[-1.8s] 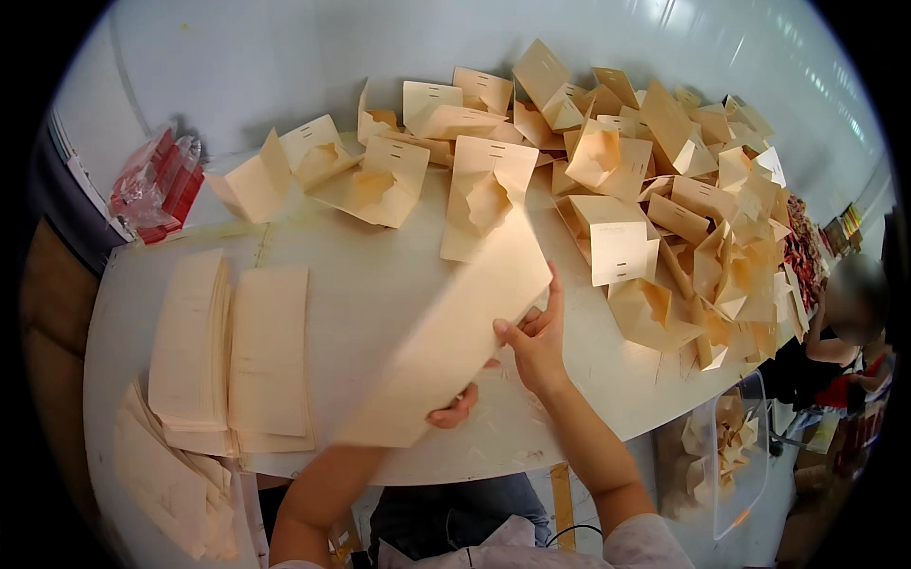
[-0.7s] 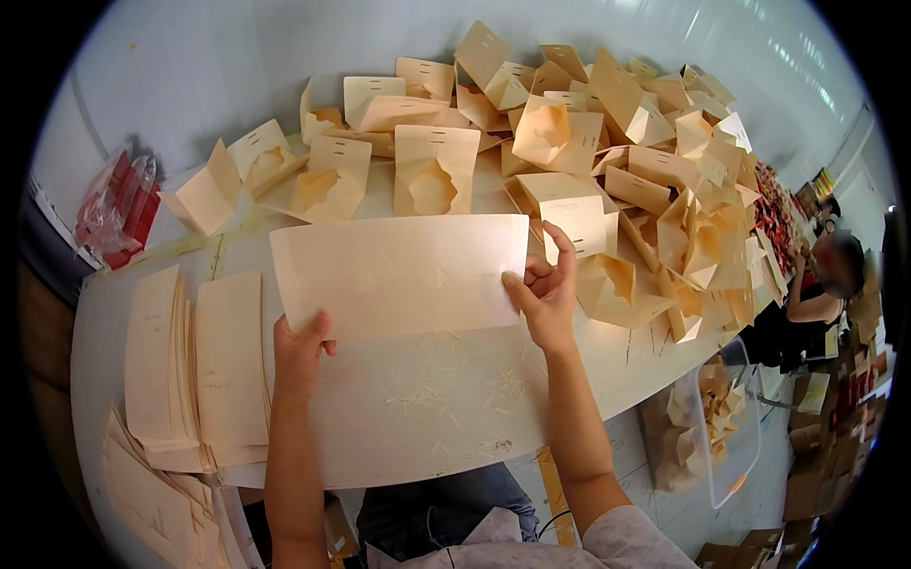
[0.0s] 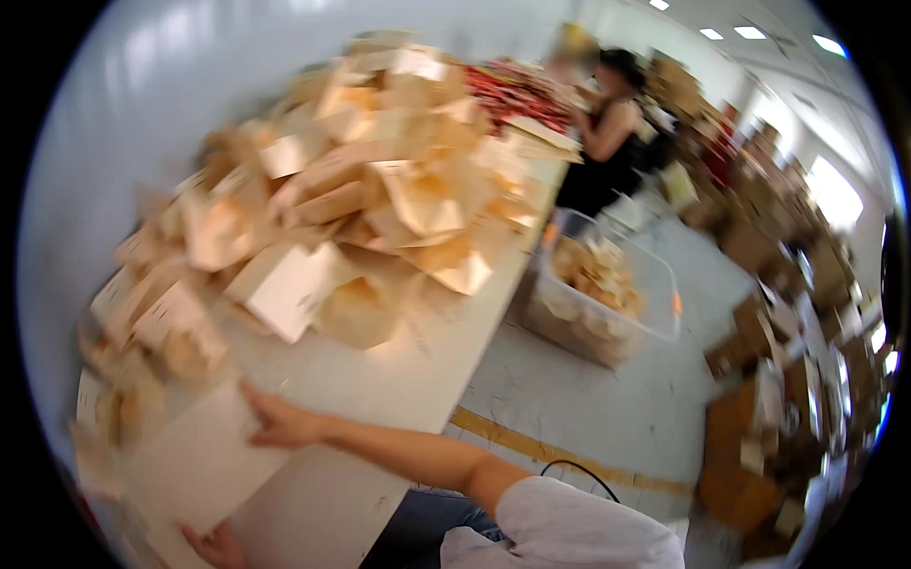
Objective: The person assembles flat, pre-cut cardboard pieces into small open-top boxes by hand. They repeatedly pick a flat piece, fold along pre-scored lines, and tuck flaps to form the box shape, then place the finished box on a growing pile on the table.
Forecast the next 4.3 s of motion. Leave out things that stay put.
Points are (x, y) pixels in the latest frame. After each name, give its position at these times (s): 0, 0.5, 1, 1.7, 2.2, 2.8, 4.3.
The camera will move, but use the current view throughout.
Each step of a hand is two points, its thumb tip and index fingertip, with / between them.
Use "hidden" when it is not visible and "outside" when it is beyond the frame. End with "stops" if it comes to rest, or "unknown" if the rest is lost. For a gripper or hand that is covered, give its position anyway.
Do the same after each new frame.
cream pre-cut cardboard box blank: (206, 458) (198, 473) (195, 478) (198, 471) (203, 467) (199, 467) (278, 514)
left hand: (176, 512)/(185, 497) (213, 496)/(226, 484) (213, 488)/(224, 471) (214, 484)/(223, 469) (224, 481)/(235, 471) (217, 485)/(227, 473) (278, 532)/(280, 494)
right hand: (254, 444)/(242, 379) (268, 425)/(244, 390) (251, 435)/(226, 394) (263, 423)/(244, 398) (264, 417)/(248, 389) (254, 425)/(238, 381) (276, 437)/(236, 406)

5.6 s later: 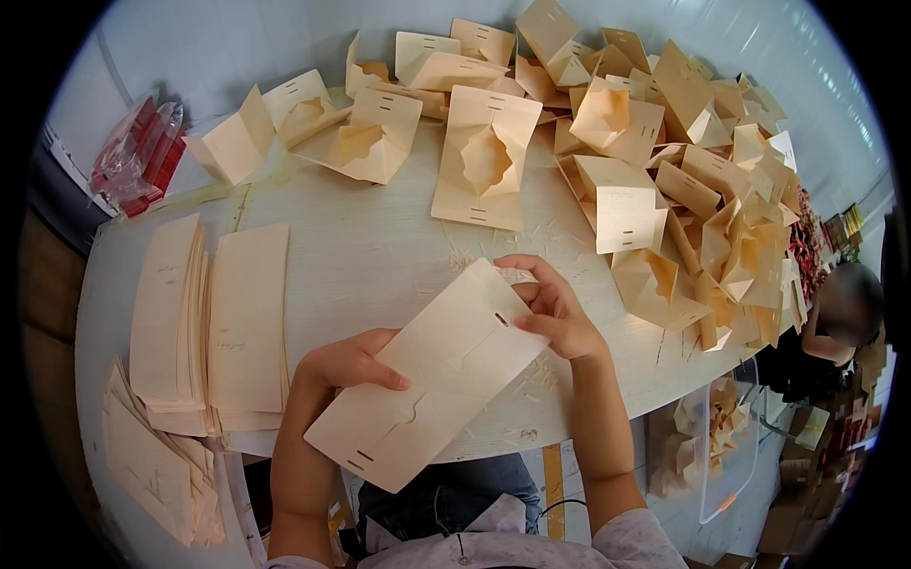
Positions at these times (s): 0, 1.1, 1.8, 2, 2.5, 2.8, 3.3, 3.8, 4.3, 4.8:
cream pre-cut cardboard box blank: (430, 376) (428, 290) (448, 319) (448, 320) (453, 317) (451, 311) (456, 338) (475, 329) (451, 264) (458, 286)
left hand: (410, 387)/(435, 355) (412, 312)/(411, 277) (436, 334)/(435, 298) (428, 327)/(429, 284) (422, 309)/(424, 292) (412, 301)/(406, 271) (407, 316)/(410, 283) (423, 350)/(437, 300) (417, 322)/(419, 263) (429, 324)/(420, 249)
right hand: (515, 324)/(499, 268) (504, 297)/(540, 232) (472, 324)/(466, 288) (489, 321)/(472, 303) (479, 324)/(473, 316) (481, 326)/(474, 320) (469, 341)/(470, 330) (461, 320)/(465, 313) (473, 296)/(474, 274) (484, 304)/(469, 279)

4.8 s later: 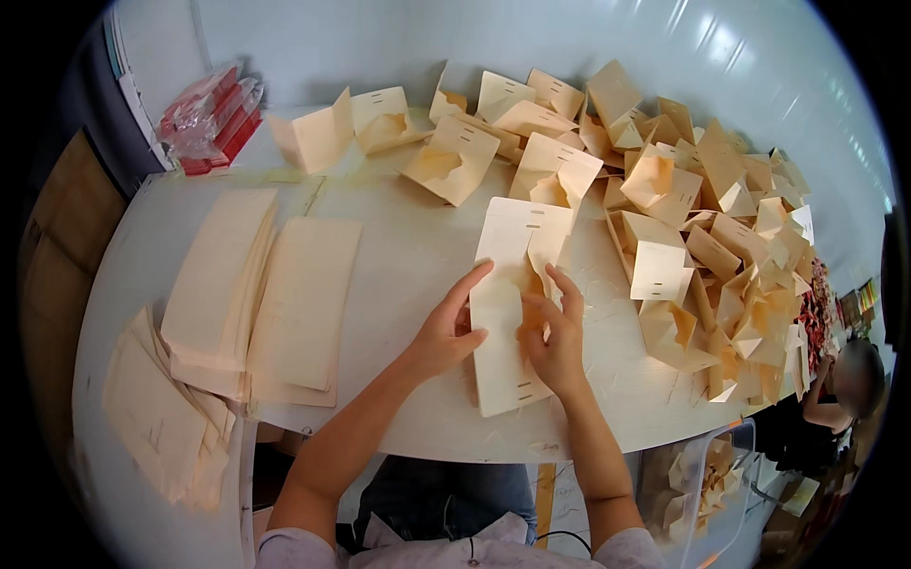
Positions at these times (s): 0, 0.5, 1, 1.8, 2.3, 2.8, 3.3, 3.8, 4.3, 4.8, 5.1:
cream pre-cut cardboard box blank: (515, 304) (496, 329) (487, 339) (460, 352) (435, 343) (445, 340) (439, 334) (462, 329) (460, 309) (458, 303) (450, 309)
left hand: (485, 332)/(490, 267) (471, 327)/(485, 266) (459, 321)/(481, 271) (405, 277)/(475, 264) (402, 266)/(463, 254) (401, 268)/(466, 260) (445, 245)/(500, 268) (409, 278)/(462, 249) (440, 267)/(464, 239) (434, 257)/(455, 230) (419, 244)/(466, 249)
right hand: (533, 325)/(526, 300) (511, 346)/(514, 335) (503, 352)/(507, 336) (481, 372)/(469, 354) (459, 365)/(440, 350) (459, 360)/(444, 351) (465, 345)/(446, 341) (458, 352)/(446, 344) (453, 340)/(451, 326) (451, 337)/(443, 312) (449, 348)/(439, 321)

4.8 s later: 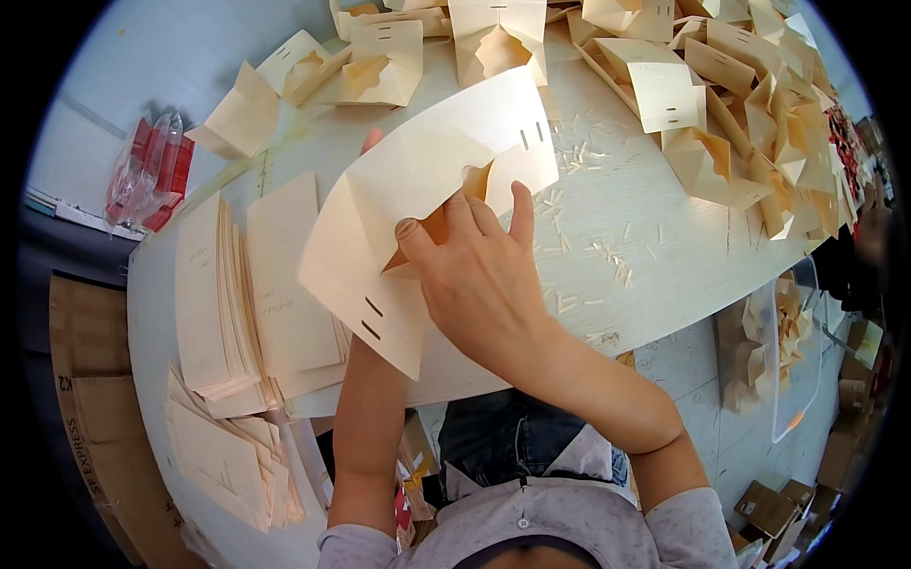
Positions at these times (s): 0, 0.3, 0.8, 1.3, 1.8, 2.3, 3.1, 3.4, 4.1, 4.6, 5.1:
cream pre-cut cardboard box blank: (424, 211) (421, 222) (422, 226) (445, 230) (403, 255) (452, 293) (474, 286) (448, 276) (412, 262) (423, 254) (516, 230)
left hand: (367, 173)/(388, 131) (354, 168)/(415, 145) (368, 168)/(406, 140) (391, 282)/(409, 147) (329, 236)/(363, 151) (481, 351)/(412, 251) (489, 348)/(431, 236) (421, 388)/(366, 232) (301, 299)/(323, 190) (337, 240)/(349, 184) (462, 210)/(465, 206)
right hand: (433, 254)/(410, 229) (437, 268)/(413, 241) (429, 277)/(406, 258) (438, 293)/(409, 259) (436, 329)/(387, 288) (528, 323)/(512, 246) (465, 347)/(494, 231) (539, 337)/(567, 238) (476, 327)/(493, 280) (473, 291)/(534, 213) (572, 183)/(568, 208)

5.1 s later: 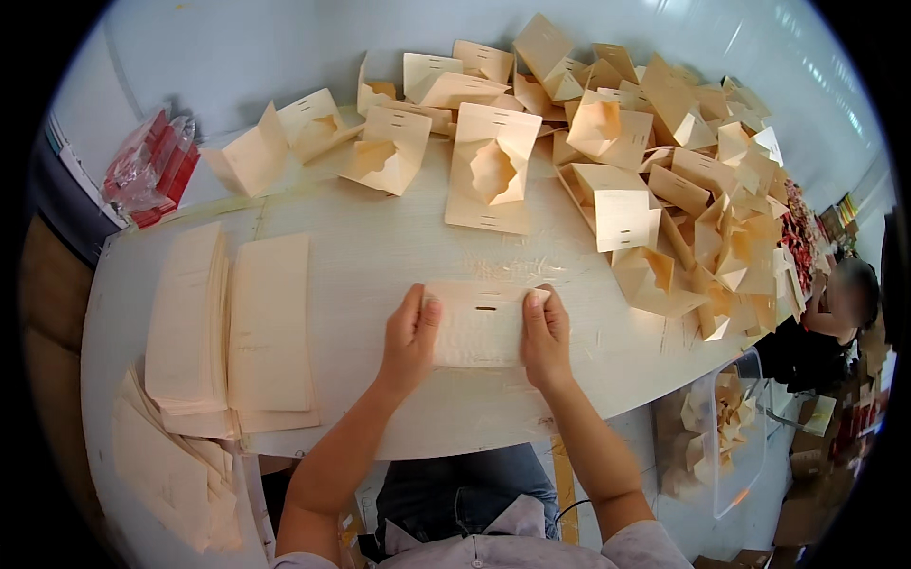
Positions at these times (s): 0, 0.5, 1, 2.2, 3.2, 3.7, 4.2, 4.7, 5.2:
cream pre-cut cardboard box blank: (477, 324) (466, 324) (460, 326) (729, 74) hidden hidden hidden hidden hidden
cream pre-cut cardboard box blank: (270, 324) (270, 324) (270, 324) (270, 324) (270, 324) (270, 324) (276, 328) (268, 336) (240, 323)
left hand: (435, 301)/(437, 297) (415, 296)/(415, 317) (407, 301)/(417, 310) (459, 333)/(453, 288) (311, 354)/(272, 324) (301, 359)/(281, 335) (295, 374)/(279, 333) (302, 387)/(282, 343) (239, 360)/(234, 330)
right hand: (530, 292)/(522, 311) (523, 293)/(510, 314) (521, 304)/(507, 309) (726, 148)/(729, 141) (493, 300)/(489, 292) (497, 301)/(493, 291) (498, 303)/(493, 295) (503, 299)/(497, 289) (490, 314)/(486, 306)

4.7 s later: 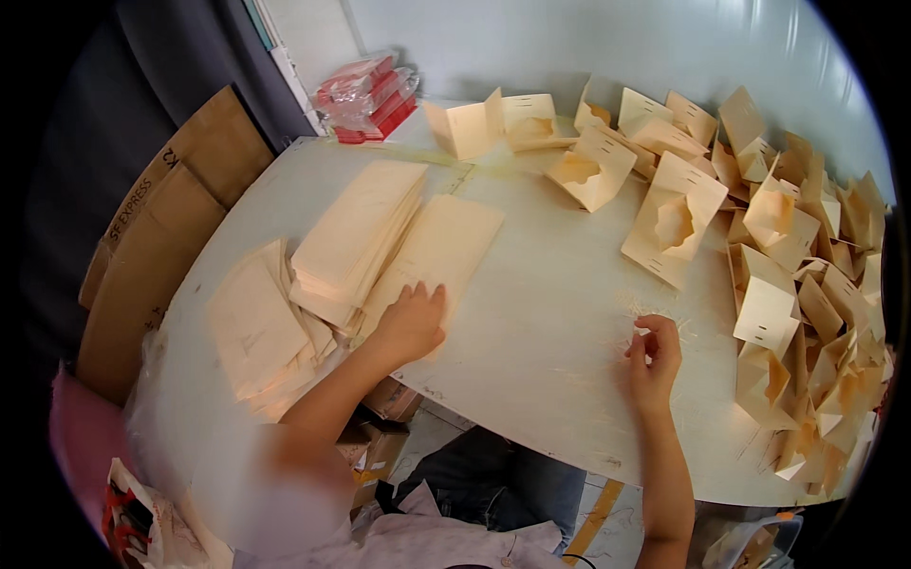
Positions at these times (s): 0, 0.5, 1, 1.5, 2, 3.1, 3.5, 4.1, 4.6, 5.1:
cream pre-cut cardboard box blank: (433, 270) (419, 245) (642, 290) (588, 349) (573, 354) (576, 357) (580, 356) (586, 320) (590, 254) (580, 254)
left hand: (435, 327)/(438, 285) (398, 275)/(407, 250) (576, 345)/(593, 320) (544, 366)/(565, 365) (534, 368)/(549, 378) (535, 368)/(557, 370) (547, 368)/(564, 374) (549, 319)/(572, 307) (580, 300)/(586, 292) (592, 336)/(597, 322)
right hand: (640, 338)/(639, 326) (624, 345)/(623, 335) (670, 325)/(671, 308) (669, 346)/(682, 315) (645, 366)/(653, 328) (657, 352)/(657, 328) (661, 348)/(668, 316) (702, 336)/(695, 306) (634, 353)/(655, 314) (633, 351)/(670, 314)

